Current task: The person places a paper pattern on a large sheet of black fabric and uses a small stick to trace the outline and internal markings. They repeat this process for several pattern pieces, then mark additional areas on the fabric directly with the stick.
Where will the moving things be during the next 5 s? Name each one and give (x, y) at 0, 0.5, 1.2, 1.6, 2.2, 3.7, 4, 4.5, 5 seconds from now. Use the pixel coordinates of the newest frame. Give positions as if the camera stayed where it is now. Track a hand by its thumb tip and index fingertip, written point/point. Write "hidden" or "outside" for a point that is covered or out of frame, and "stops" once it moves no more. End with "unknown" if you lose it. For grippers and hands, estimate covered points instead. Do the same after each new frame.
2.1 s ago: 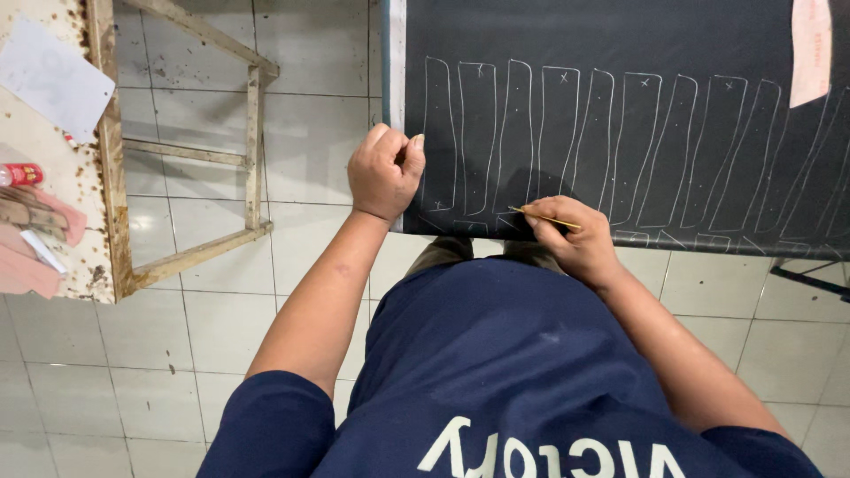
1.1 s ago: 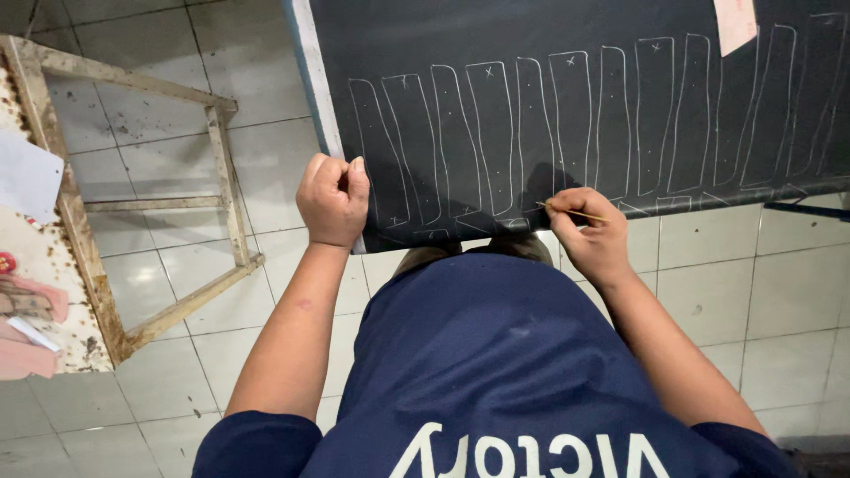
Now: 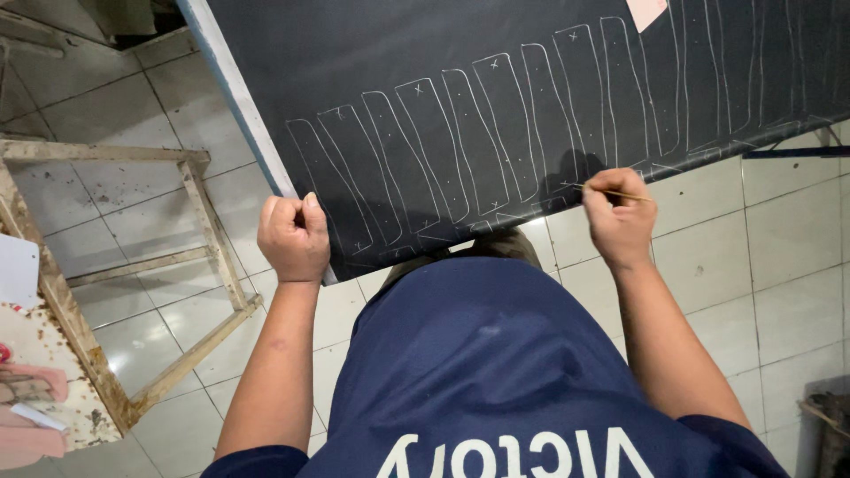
thin gold marking stick: (615, 194) (676, 175) (733, 169) (740, 156) (808, 148) outside outside outside outside
left hand: (314, 196)/(306, 217) (312, 197)/(304, 218) (310, 194)/(302, 214) (302, 190)/(297, 213) (293, 185)/(292, 212) (284, 185)/(286, 210) (281, 185)/(281, 207) (285, 194)/(278, 213) (282, 190)/(274, 207)
right hand: (591, 189)/(594, 187) (650, 165)/(660, 165) (709, 156)/(720, 157) (713, 146)/(722, 148) (784, 131)/(795, 132) outside outside outside outside

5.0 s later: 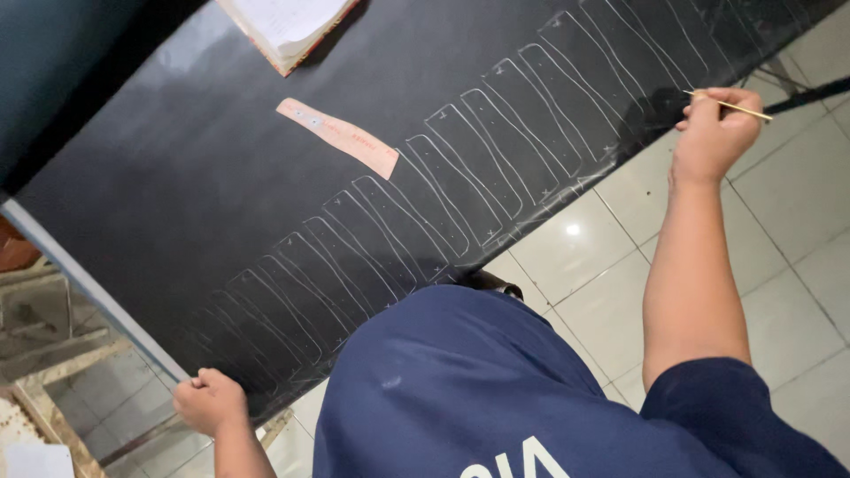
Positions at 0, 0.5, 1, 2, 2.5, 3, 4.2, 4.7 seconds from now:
pink paper pattern piece: (339, 135) (339, 135) (305, 178) (110, 282) (116, 282) (115, 283) (113, 284) (131, 268)
thin gold marking stick: (728, 105) (530, 134) (356, 159) (163, 272) (168, 276) (166, 277) (165, 278) hidden
left hand: (201, 369)/(201, 382) (203, 365)/(205, 380) (198, 368)/(202, 374) (160, 310)/(132, 288) (170, 311)/(144, 288) (169, 311)/(142, 288) (166, 310)/(141, 287) (189, 284)/(180, 269)
right hand: (704, 90)/(716, 91) (391, 157)/(391, 138) (340, 179)/(354, 171) (170, 290)/(158, 269) (181, 297)/(160, 272) (180, 298)/(155, 273) (177, 299)/(155, 273) (108, 276)/(115, 268)

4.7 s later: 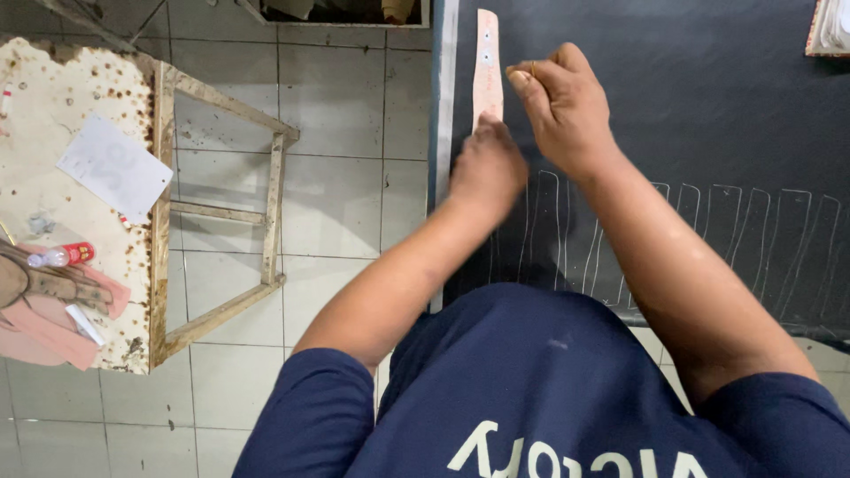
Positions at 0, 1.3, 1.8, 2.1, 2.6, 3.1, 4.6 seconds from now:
thin gold marking stick: hidden (479, 5) (488, 3) (498, 64) (513, 155) (485, 160) hidden
left hand: (504, 144)/(493, 118) (506, 128)/(496, 118) (499, 125)/(489, 101) (489, 126)/(485, 103) (485, 147)/(490, 117) (481, 135)/(492, 115) (480, 135)/(491, 119)
right hand: (519, 82)/(517, 77) outside outside (511, 54)/(515, 52) (516, 156)/(516, 153) (487, 165)/(492, 158) (528, 107)/(516, 114)

